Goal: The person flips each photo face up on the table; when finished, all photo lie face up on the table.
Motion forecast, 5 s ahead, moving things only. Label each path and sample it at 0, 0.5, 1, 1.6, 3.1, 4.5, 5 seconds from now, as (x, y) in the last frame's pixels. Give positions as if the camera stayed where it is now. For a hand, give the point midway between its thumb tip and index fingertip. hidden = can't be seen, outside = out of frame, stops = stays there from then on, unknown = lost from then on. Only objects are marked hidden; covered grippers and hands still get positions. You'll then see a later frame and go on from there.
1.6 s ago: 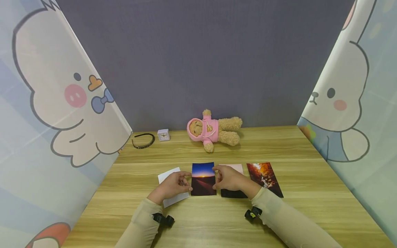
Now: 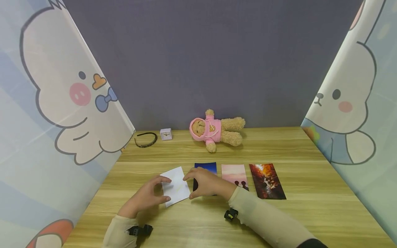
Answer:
ramen bowl photo with white back: (176, 186) (176, 186) (175, 186) (175, 185) (175, 183) (174, 173) (171, 176)
left hand: (168, 194) (169, 197) (168, 198) (168, 201) (168, 199) (165, 187) (162, 185)
right hand: (184, 193) (182, 197) (181, 199) (180, 201) (180, 200) (176, 183) (175, 178)

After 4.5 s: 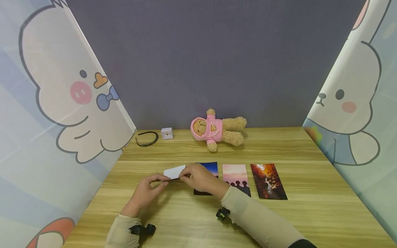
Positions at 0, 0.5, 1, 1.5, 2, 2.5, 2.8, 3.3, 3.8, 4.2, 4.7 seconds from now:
ramen bowl photo with white back: (175, 173) (173, 175) (171, 173) (172, 174) (175, 166) (179, 162) (179, 160) (178, 160) (179, 163) (181, 167) (181, 169)
left hand: (166, 186) (163, 184) (161, 180) (159, 178) (162, 166) (166, 161) (170, 166) (168, 165) (168, 166) (170, 167) (170, 168)
right hand: (177, 182) (176, 177) (177, 172) (180, 169) (184, 161) (189, 160) stops

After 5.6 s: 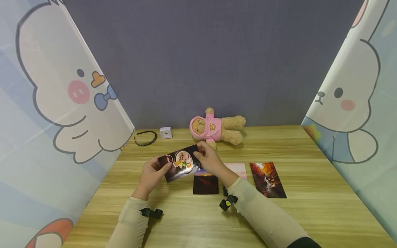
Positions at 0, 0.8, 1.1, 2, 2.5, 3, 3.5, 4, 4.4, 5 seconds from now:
right hand: (193, 153) (194, 152) (192, 152) (188, 157) stops

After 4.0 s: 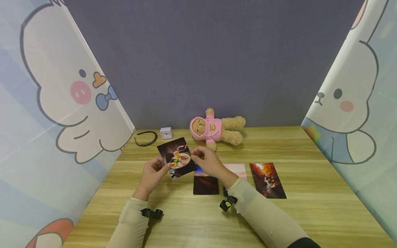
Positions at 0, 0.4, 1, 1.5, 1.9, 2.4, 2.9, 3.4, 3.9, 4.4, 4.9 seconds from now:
ramen bowl photo with white back: (177, 158) (177, 157) (177, 157) (179, 155) (178, 159) (175, 163) (176, 169) (177, 173) (177, 176) stops
left hand: (165, 168) (164, 166) (165, 165) (163, 161) (162, 163) (160, 167) (161, 171) (162, 175) (162, 178) (163, 181) (163, 182)
right hand: (189, 158) (189, 159) (188, 159) (190, 156) (188, 157) (185, 163) (185, 169) (186, 175) (186, 179) stops

